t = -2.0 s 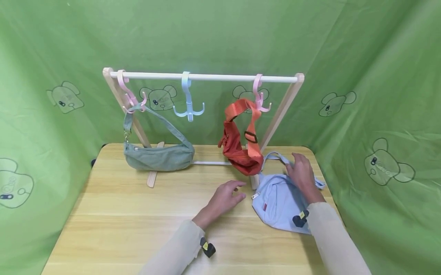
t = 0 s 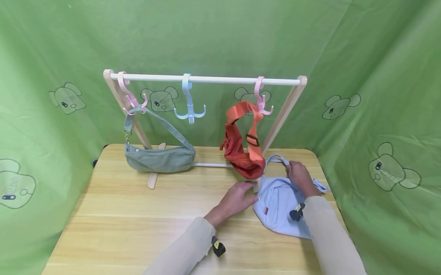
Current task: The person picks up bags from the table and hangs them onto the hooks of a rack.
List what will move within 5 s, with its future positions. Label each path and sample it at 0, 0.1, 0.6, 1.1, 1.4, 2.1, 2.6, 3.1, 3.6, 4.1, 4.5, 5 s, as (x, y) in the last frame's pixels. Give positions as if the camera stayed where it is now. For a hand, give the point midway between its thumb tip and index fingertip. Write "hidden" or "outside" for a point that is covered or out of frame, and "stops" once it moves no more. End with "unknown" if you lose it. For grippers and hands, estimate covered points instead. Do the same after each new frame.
light blue waist bag: (284, 204) (284, 204) (284, 204) (284, 205) (285, 205) (285, 206) (285, 207) (285, 210) (284, 215) (284, 227) (282, 233) (281, 240)
left hand: (267, 190) (267, 189) (272, 189) (277, 189) (279, 190) (280, 188) (280, 183) (280, 177) (284, 175) (290, 181) (287, 184) (285, 187)
right hand: (298, 166) (298, 165) (298, 168) (300, 170) (301, 170) (304, 169) (305, 172) (304, 177) (305, 181) (302, 186) (299, 188) (295, 186)

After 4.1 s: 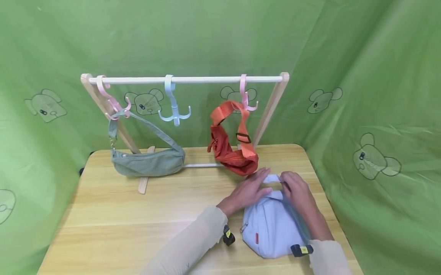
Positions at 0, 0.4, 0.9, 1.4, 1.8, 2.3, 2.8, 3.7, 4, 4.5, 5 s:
light blue waist bag: (274, 223) (272, 229) (272, 236) (271, 240) (270, 242) (268, 243) (262, 243) (248, 239) (244, 237) (235, 237) (223, 234)
left hand: (280, 177) (277, 180) (275, 183) (272, 184) (269, 183) (261, 184) (255, 187) (243, 185) (239, 182) (230, 179) (221, 174)
right hand: (292, 180) (289, 182) (285, 181) (275, 186) (275, 183) (271, 181) (268, 179) (263, 180) (258, 180) (251, 180) (242, 177)

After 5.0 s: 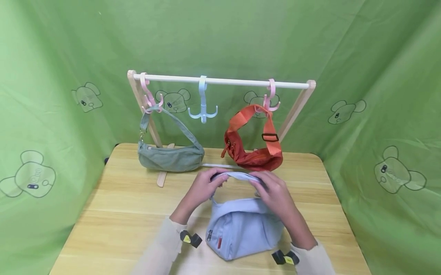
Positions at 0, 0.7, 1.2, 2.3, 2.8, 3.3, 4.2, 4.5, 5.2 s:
light blue waist bag: (245, 227) (239, 224) (233, 222) (220, 210) (218, 206) (214, 196) (211, 183) (210, 177) (207, 168)
left hand: (240, 174) (234, 172) (228, 170) (215, 161) (211, 159) (207, 154) (201, 141) (199, 135) (193, 119)
right hand: (261, 178) (258, 175) (256, 175) (251, 164) (250, 163) (250, 160) (247, 151) (246, 146) (242, 131)

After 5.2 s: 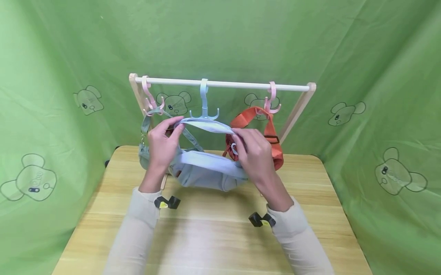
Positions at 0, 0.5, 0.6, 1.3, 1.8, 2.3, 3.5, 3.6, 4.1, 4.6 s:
light blue waist bag: (209, 170) (207, 162) (207, 161) (205, 159) (205, 161) (206, 164) (207, 169) stops
left hand: (195, 121) (192, 113) (192, 112) (193, 106) (195, 106) (197, 110) (200, 127) (200, 128) (200, 131) (199, 132)
right hand: (243, 133) (240, 124) (240, 123) (239, 120) (238, 120) (238, 123) (238, 129) (238, 129) (236, 131) (236, 133)

